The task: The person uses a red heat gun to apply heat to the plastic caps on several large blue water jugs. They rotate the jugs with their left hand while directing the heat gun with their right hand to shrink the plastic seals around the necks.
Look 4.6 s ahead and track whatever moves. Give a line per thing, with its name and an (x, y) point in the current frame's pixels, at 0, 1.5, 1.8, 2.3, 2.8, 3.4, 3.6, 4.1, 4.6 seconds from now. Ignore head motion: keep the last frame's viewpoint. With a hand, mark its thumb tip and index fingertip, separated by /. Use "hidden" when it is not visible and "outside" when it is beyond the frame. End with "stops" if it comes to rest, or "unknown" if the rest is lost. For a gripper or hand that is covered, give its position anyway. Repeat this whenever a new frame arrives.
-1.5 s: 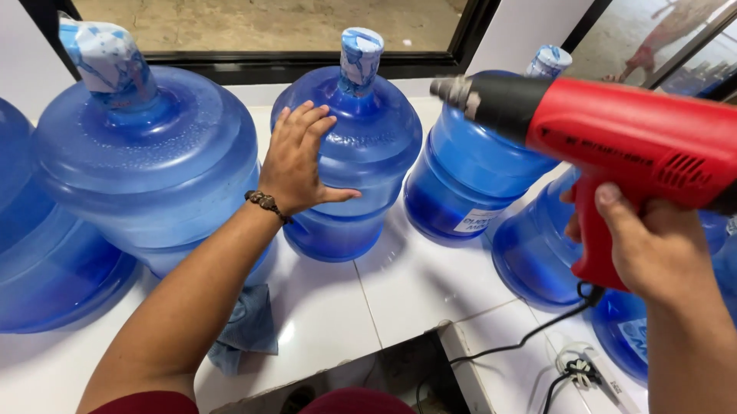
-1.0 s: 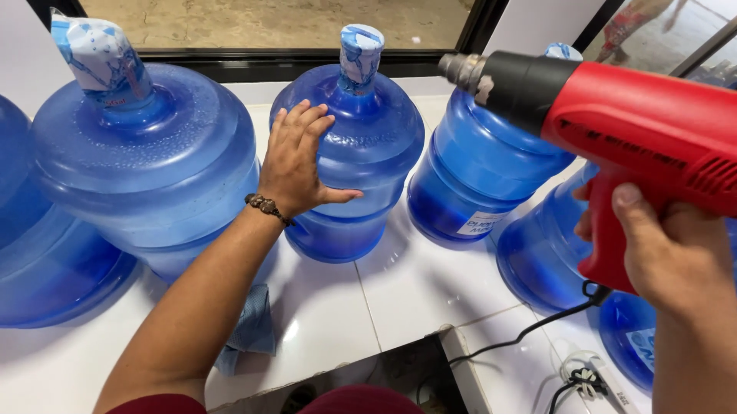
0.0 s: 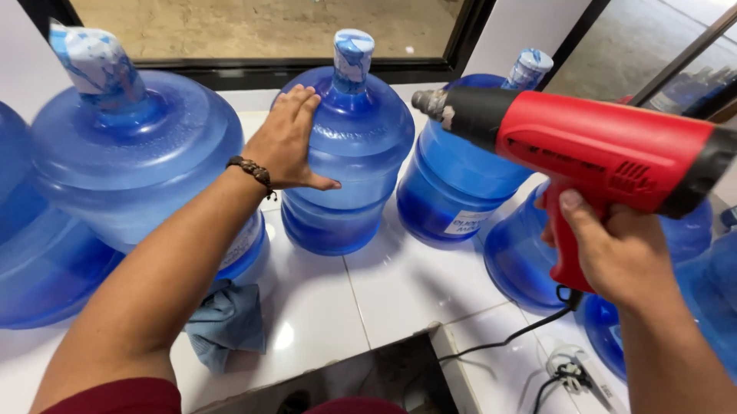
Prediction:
red heat gun: (576, 147) (582, 184) (592, 198) (638, 151) (626, 142) (617, 165) (608, 160) (610, 172) (595, 179)
large blue water jug: (343, 155) (346, 169) (345, 182) (354, 164) (357, 161) (349, 168) (353, 158) stops
left hand: (338, 190)/(318, 97) (316, 98)/(305, 83) (339, 166)/(309, 120) (395, 190)/(344, 130) (348, 176)/(328, 92) (381, 183)/(323, 122) (405, 165)/(341, 124) (359, 186)/(347, 95) (372, 185)/(338, 104)
right hand: (567, 193)/(556, 188) (574, 233)/(560, 232) (584, 248)/(564, 249) (614, 205)/(596, 208) (609, 192)/(594, 190) (601, 219)/(585, 217) (595, 209)/(574, 214) (600, 215)/(586, 214) (586, 226)/(573, 223)

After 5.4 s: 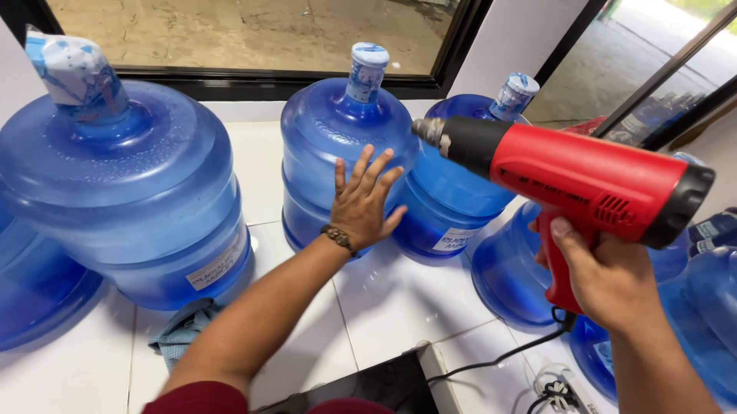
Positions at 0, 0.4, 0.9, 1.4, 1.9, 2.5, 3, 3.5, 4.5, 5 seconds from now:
red heat gun: (564, 173) (575, 174) (604, 176) (598, 165) (617, 186) (616, 171) (615, 176) (590, 149) (590, 180) (589, 216)
left hand: (402, 207)/(399, 170) (342, 201)/(333, 106) (375, 206)/(332, 136) (400, 181)/(376, 153) (417, 17)/(383, 22) (403, 47)/(378, 37) (349, 192)/(350, 133) (345, 197)/(339, 115) (336, 63)/(323, 53) (337, 89)/(328, 81)
right hand: (560, 218)/(549, 219) (567, 220)/(549, 226) (591, 231)/(580, 222) (589, 214)/(578, 211) (600, 232)/(579, 235) (596, 219)/(588, 209) (596, 222)/(585, 218) (580, 189)/(567, 189) (582, 220)/(565, 224) (581, 258)/(567, 254)

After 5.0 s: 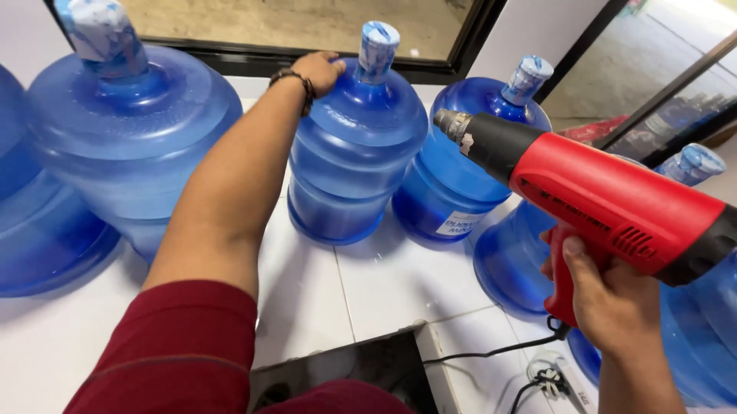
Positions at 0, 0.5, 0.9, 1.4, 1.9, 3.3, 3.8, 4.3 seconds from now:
red heat gun: (585, 193) (593, 201) (578, 175) (564, 180) (541, 151) (584, 155) (561, 169) (583, 194)
large blue water jug: (354, 147) (344, 159) (348, 148) (358, 141) (356, 139) (356, 146) (351, 146) (347, 153)
left hand: (345, 59)/(336, 52) (368, 176)/(314, 97) (386, 169)/(327, 97) (345, 98)/(338, 83) (350, 55)/(343, 48) (390, 171)/(349, 98) (337, 173)/(332, 79) (395, 183)/(336, 121)
right hand: (573, 235)/(560, 232) (586, 249)/(580, 223) (567, 222)/(555, 223) (544, 209)/(537, 213) (531, 185)/(521, 189) (569, 196)/(556, 200) (551, 215)/(539, 215) (568, 235)/(553, 241)

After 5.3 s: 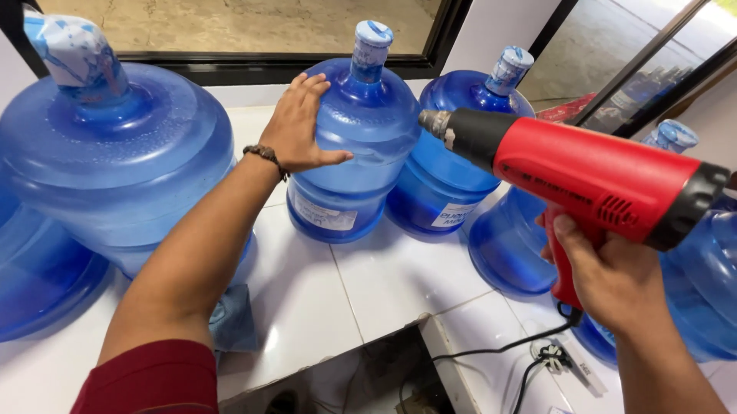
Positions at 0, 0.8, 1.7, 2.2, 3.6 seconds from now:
red heat gun: (570, 167) (550, 148) (500, 121) (494, 129) (580, 72)
large blue water jug: (349, 147) (347, 142) (343, 128) (340, 127) (340, 143)
left hand: (350, 159)/(327, 85) (398, 154)/(371, 123) (378, 155)/(295, 124) (338, 114)/(285, 85) (313, 85)/(305, 69)
right hand: (565, 217)/(554, 216) (546, 193)/(539, 196) (491, 159)/(492, 154) (489, 167)/(488, 170) (571, 126)/(562, 135)

